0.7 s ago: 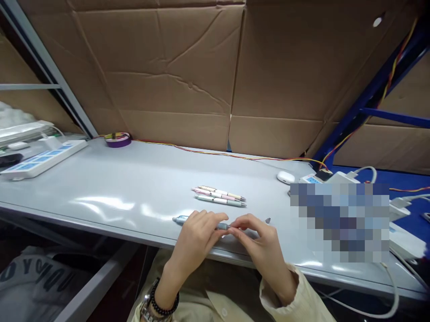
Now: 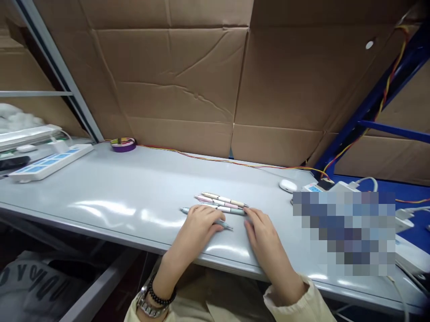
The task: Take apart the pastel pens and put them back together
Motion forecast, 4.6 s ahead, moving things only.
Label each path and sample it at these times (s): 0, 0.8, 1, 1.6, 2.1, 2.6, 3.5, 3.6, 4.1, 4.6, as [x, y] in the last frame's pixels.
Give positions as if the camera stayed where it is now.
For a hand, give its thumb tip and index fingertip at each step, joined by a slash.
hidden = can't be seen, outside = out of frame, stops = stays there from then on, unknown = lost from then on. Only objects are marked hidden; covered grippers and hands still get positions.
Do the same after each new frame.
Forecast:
pastel green pen: [225, 209] [204, 237] [204, 233] [205, 233] [206, 232] [205, 231] [205, 230] stops
gray-green pen tip cone: [272, 229] [272, 229] [272, 229] [272, 229] [272, 229] [272, 229] [272, 229] [272, 229] [263, 228] [254, 228]
silver pen tip cone: hidden hidden [232, 236] [235, 234] [237, 232] [237, 233] [239, 230] [240, 231] hidden hidden
left hand: [222, 226]/[226, 223] [233, 239]/[231, 242] [230, 238]/[230, 237] [226, 236]/[230, 236] [225, 233]/[229, 233] [223, 232]/[228, 235] [219, 232]/[232, 230] [217, 232]/[234, 229] [213, 230]/[229, 227] [218, 229]/[225, 226]
right hand: [248, 221]/[241, 210] [235, 239]/[236, 252] [232, 236]/[235, 246] [235, 234]/[240, 249] [236, 234]/[234, 236] [234, 237]/[231, 230] [240, 233]/[234, 231] [240, 233]/[234, 232] [260, 225]/[268, 244] [252, 228]/[254, 230]

